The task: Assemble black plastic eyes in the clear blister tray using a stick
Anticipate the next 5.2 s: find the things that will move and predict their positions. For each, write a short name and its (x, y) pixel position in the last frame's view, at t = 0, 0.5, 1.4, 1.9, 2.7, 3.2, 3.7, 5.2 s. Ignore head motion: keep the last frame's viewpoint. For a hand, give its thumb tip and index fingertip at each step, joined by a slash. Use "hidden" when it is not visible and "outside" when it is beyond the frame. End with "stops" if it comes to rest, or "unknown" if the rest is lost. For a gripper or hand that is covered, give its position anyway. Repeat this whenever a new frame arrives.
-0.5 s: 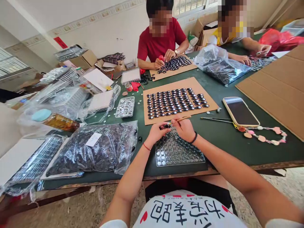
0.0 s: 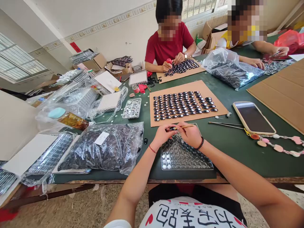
thin wooden stick: (184, 127) (185, 130) (181, 125) (179, 123) (209, 84) (205, 92) (171, 116) (187, 128)
black oval plastic eye: hidden hidden hidden hidden (163, 130) (158, 129) (147, 125) (168, 132)
left hand: (178, 132)/(177, 127) (178, 132)/(178, 129) (175, 130)/(176, 127) (179, 136)/(178, 126) (164, 127)/(161, 124) (158, 121)/(160, 119) (147, 117)/(148, 116) (174, 130)/(174, 133)

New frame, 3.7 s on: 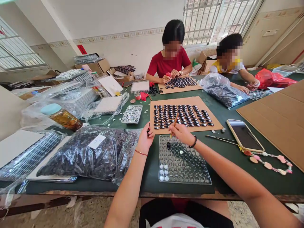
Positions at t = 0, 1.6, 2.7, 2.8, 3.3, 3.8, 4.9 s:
thin wooden stick: (174, 125) (188, 138) (192, 134) (192, 134) (196, 131) (198, 131) (193, 136)
black oval plastic eye: (148, 131) (169, 140) (172, 141) (171, 142) (171, 140) (171, 138) (173, 138)
left hand: (149, 124)/(150, 123) (175, 140)/(174, 142) (181, 143)/(182, 142) (179, 141)/(181, 141) (160, 127)/(161, 126) (178, 136)/(177, 138) (181, 141)/(180, 137)
right hand: (170, 126)/(169, 132) (182, 141)/(183, 139) unknown

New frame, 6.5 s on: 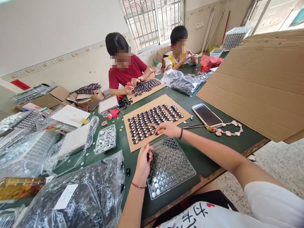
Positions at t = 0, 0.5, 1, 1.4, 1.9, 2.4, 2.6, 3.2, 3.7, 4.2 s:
thin wooden stick: (154, 126) (170, 99) (161, 118) (155, 175) (156, 144) (157, 141) (157, 137) (162, 135) (169, 130) (165, 132)
black oval plastic eye: (148, 156) (136, 150) (134, 144) (136, 148) hidden hidden hidden hidden (133, 150) hidden
left hand: (148, 146)/(148, 143) (136, 153)/(131, 147) (134, 147)/(132, 144) (135, 147)/(135, 143) (146, 146)/(147, 145) (151, 147)/(149, 151) (145, 145)/(143, 150) (151, 146)/(150, 143) (131, 146)/(134, 145) (150, 146)/(148, 148)
right hand: (159, 130)/(157, 131) (172, 104)/(172, 104) (159, 120)/(159, 128) (152, 179)/(156, 180) (157, 146)/(157, 147) (154, 143)/(154, 146) (156, 140)/(155, 142) (159, 135)/(159, 138) (164, 131)/(162, 135) (161, 133)/(160, 137)

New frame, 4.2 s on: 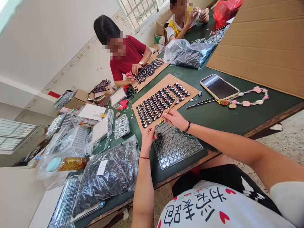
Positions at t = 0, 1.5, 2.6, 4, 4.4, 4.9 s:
thin wooden stick: (167, 112) (161, 125) (160, 130) (176, 71) (171, 77) (166, 113)
black oval plastic eye: (160, 136) hidden hidden (155, 136) (155, 136) (149, 129)
left hand: (155, 127)/(155, 129) (163, 131)/(161, 127) (161, 130)/(160, 127) (161, 134)/(158, 138) (161, 136)/(160, 137) (149, 126)/(151, 125)
right hand: (162, 113)/(163, 117) (161, 128)/(160, 128) (160, 131)/(159, 132) (176, 80)/(176, 79) (174, 82)/(173, 82) (161, 110)/(163, 119)

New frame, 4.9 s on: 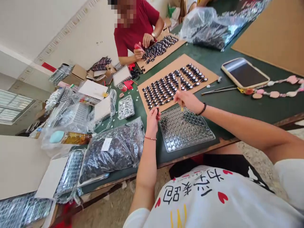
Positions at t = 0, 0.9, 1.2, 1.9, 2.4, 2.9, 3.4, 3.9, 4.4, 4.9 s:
thin wooden stick: (180, 95) (179, 102) (181, 101) (184, 97) (180, 103) (181, 100) (181, 104) (179, 107) (179, 109) (180, 100)
black oval plastic eye: (157, 111) hidden hidden (151, 114) (162, 114) (166, 117) (169, 115) stops
left hand: (158, 108)/(159, 108) (163, 109)/(165, 109) (169, 111)/(170, 110) (147, 107)/(151, 106) (168, 111)/(168, 111) (174, 115)/(174, 115) (175, 117)/(173, 112) (175, 116)/(174, 112) stops
right hand: (176, 90)/(175, 102) (174, 104)/(172, 109) (175, 102)/(174, 108) (180, 95)/(177, 103) (178, 98)/(176, 105) (179, 98)/(176, 105) (175, 107)/(174, 111) (173, 110)/(174, 113) (173, 111)/(173, 114) (175, 98)/(179, 107)

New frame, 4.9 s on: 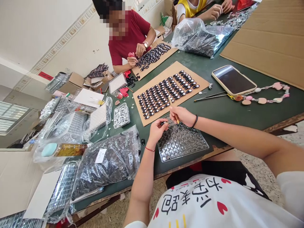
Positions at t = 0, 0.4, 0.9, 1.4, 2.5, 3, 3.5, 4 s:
thin wooden stick: (173, 110) (168, 115) (178, 59) (178, 56) (162, 107) (172, 109) (168, 115) (166, 117)
black oval plastic eye: (162, 124) (163, 121) (179, 68) (179, 71) hidden hidden hidden hidden
left hand: (169, 123)/(167, 121) (170, 124)/(162, 114) (161, 122)/(161, 120) (161, 122)/(161, 120) (168, 125)/(167, 119) (167, 123)/(168, 121) (161, 120)/(163, 116) (162, 122)/(163, 124)
right hand: (168, 108)/(172, 116) (167, 118)/(165, 119) (178, 66)/(180, 67) (177, 59)/(181, 65) (162, 113)/(168, 116) (167, 105)/(169, 113) (164, 117)/(165, 119) (163, 120)/(164, 121)

